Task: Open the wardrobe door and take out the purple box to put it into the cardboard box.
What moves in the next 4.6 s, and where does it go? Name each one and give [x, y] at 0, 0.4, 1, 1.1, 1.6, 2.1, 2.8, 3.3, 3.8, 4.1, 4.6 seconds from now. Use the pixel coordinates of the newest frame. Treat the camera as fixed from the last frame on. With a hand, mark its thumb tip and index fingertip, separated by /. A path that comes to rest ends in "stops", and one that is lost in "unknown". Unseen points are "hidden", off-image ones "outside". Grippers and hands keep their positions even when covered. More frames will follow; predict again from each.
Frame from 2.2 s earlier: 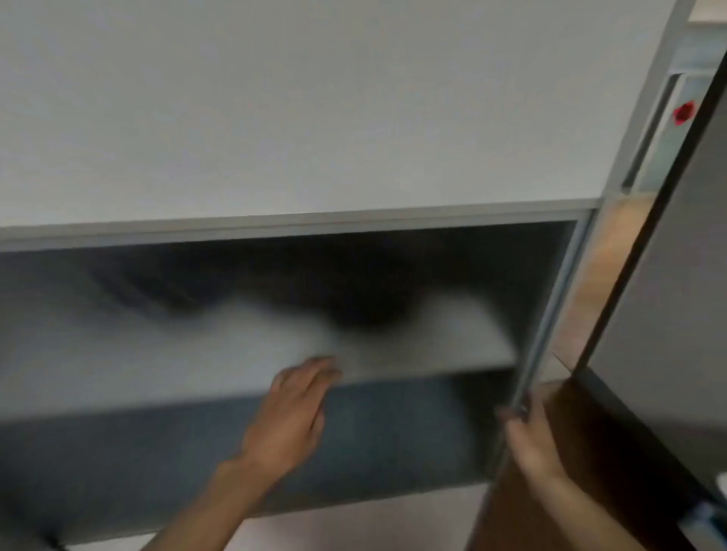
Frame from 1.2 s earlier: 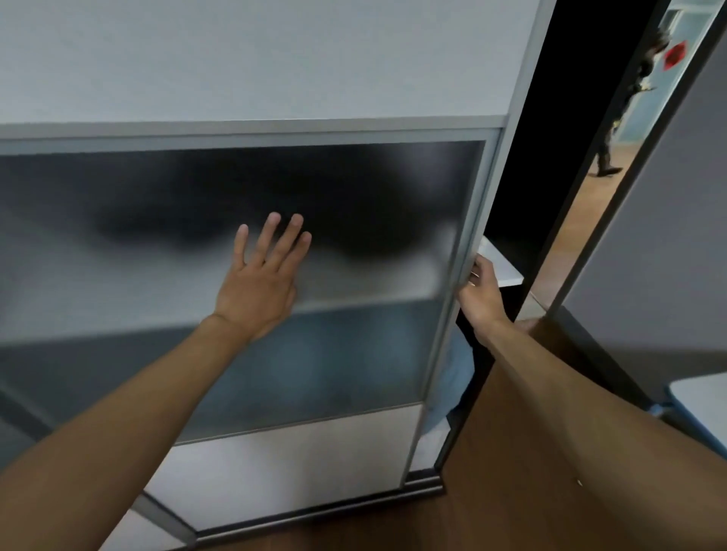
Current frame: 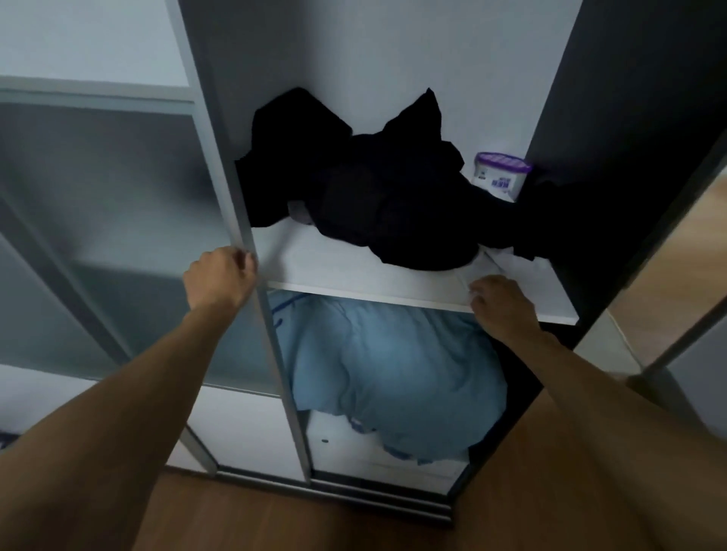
sliding wardrobe door with frosted glass: [131, 239] [141, 292] stops
purple-lidded dehumidifier box: [501, 176] [501, 176] [501, 176] [502, 174] [505, 174] [484, 143] [231, 416] outside outside outside outside
left hand: [248, 255]/[241, 269] [331, 281]/[328, 295] [487, 158]/[485, 155] [491, 155]/[484, 158] [492, 148]/[490, 157] [472, 109]/[471, 113] [196, 437]/[198, 419] outside outside outside outside
right hand: [478, 295]/[473, 291] [485, 254]/[475, 257] [521, 172]/[524, 177] [516, 170]/[519, 179] [519, 164]/[517, 165] [522, 123]/[515, 132] [261, 367]/[242, 384] outside outside outside outside

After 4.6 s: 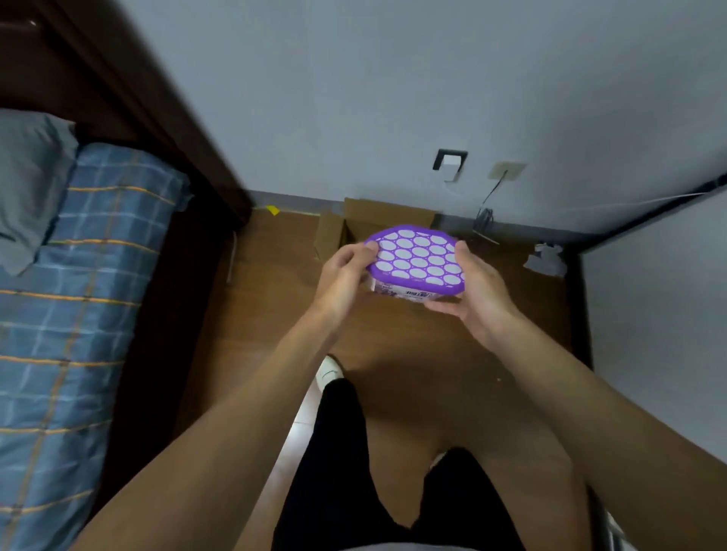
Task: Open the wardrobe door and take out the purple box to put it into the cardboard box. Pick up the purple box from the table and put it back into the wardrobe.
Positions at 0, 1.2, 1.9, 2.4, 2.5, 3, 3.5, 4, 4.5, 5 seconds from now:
purple-lidded dehumidifier box: [416, 264] [383, 258] [387, 263] [387, 263] [387, 263] [387, 263] hidden hidden hidden hidden
left hand: [374, 245]/[377, 255] [371, 246]/[371, 250] [366, 247]/[364, 241] [289, 280]/[291, 269] [295, 321]/[294, 308] outside outside outside outside unknown
right hand: [452, 243]/[447, 250] [392, 250]/[393, 252] [389, 237]/[386, 233] [325, 253]/[316, 253] [321, 291]/[313, 294] outside outside outside outside outside

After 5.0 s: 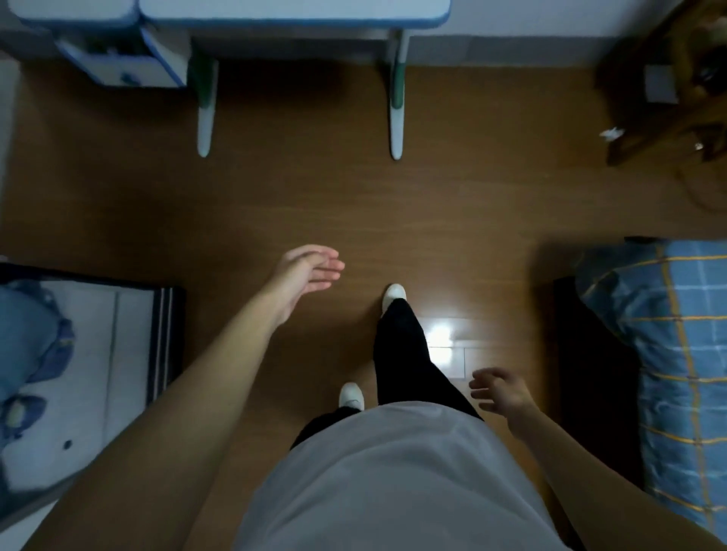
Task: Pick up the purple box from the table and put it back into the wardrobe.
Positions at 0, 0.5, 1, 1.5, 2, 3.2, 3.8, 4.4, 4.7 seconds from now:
left hand: [324, 258]/[337, 258] [275, 237]/[285, 243] outside outside outside outside outside unknown
right hand: [479, 377]/[473, 382] [417, 73]/[409, 74] [401, 48]/[393, 54] outside outside outside outside unknown

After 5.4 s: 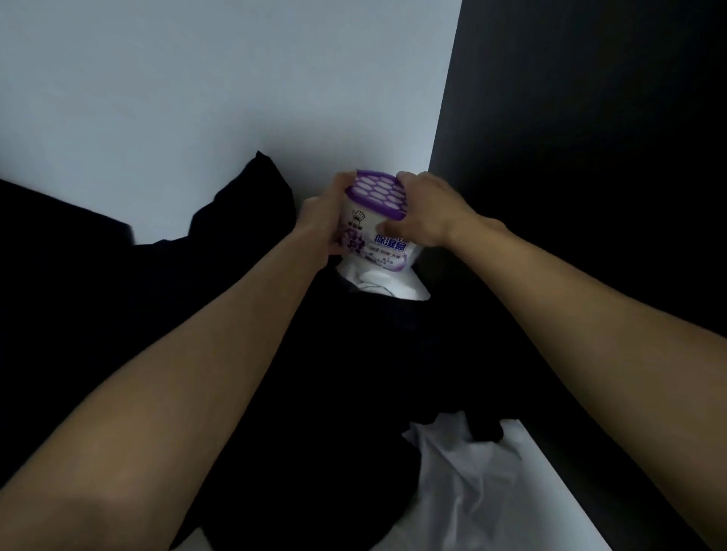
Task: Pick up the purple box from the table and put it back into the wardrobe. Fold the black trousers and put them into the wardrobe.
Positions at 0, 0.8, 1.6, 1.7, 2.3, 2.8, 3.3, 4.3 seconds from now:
purple-lidded dehumidifier box: [381, 220] [386, 253] stops
black trousers: [57, 278] [57, 278] [57, 278] [57, 278] [57, 278] [57, 278] outside outside
left hand: [355, 174]/[361, 201] [358, 287]/[367, 294] [333, 301]/[352, 294] [288, 321]/[311, 305] outside outside unknown
right hand: [375, 232]/[393, 192] [386, 260]/[399, 226] [398, 286]/[403, 254] [355, 307]/[361, 273] outside/[89, 499] outside outside outside

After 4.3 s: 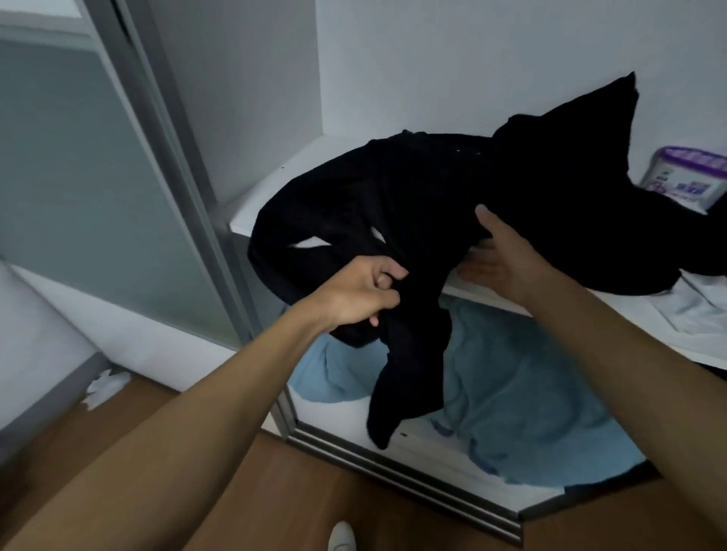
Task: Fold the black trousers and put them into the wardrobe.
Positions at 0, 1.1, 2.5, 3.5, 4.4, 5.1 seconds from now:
black trousers: [392, 250] [371, 437] [354, 443] [342, 508] [368, 395] [358, 459]
left hand: [393, 298]/[409, 282] [315, 444]/[310, 453] [289, 457]/[297, 463] [356, 468]/[386, 495] [300, 369]/[314, 349] [297, 381]/[302, 393]
right hand: [472, 205]/[458, 233] [423, 436]/[420, 417] [365, 464]/[355, 456] [344, 502]/[333, 496] [410, 433]/[413, 418] [421, 436]/[401, 426]

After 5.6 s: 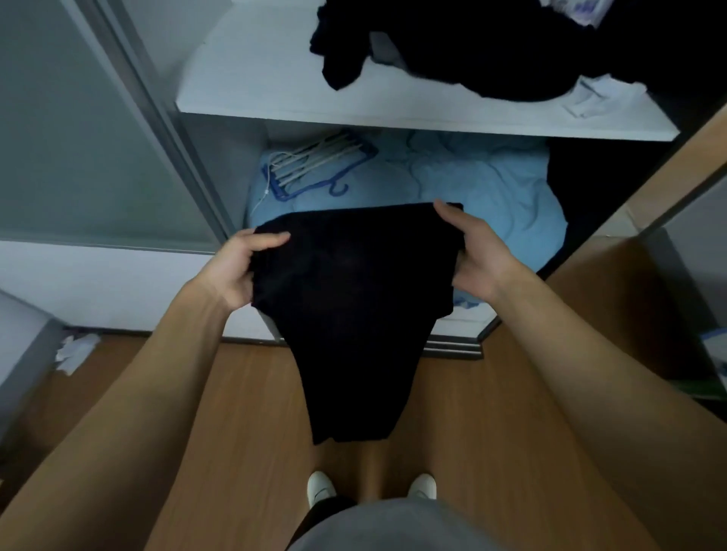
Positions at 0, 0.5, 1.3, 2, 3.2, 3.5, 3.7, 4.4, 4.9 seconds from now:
black trousers: [358, 301] [351, 295] [364, 308] [387, 289] [382, 294] [376, 301] [372, 303] [374, 296] [364, 286]
left hand: [292, 242]/[305, 240] [286, 236]/[302, 237] [309, 224]/[320, 237] [327, 226]/[305, 230] [326, 214]/[334, 206] [313, 218]/[322, 214] [319, 217]/[322, 215] [338, 248]/[329, 245] [319, 179]/[324, 191]
right hand: [426, 208]/[406, 223] [417, 223]/[400, 229] [409, 235]/[403, 243] [422, 236]/[403, 237] [417, 237]/[412, 245] [427, 234]/[443, 231] [418, 260]/[425, 228] [418, 243]/[436, 262] [406, 262]/[406, 256]

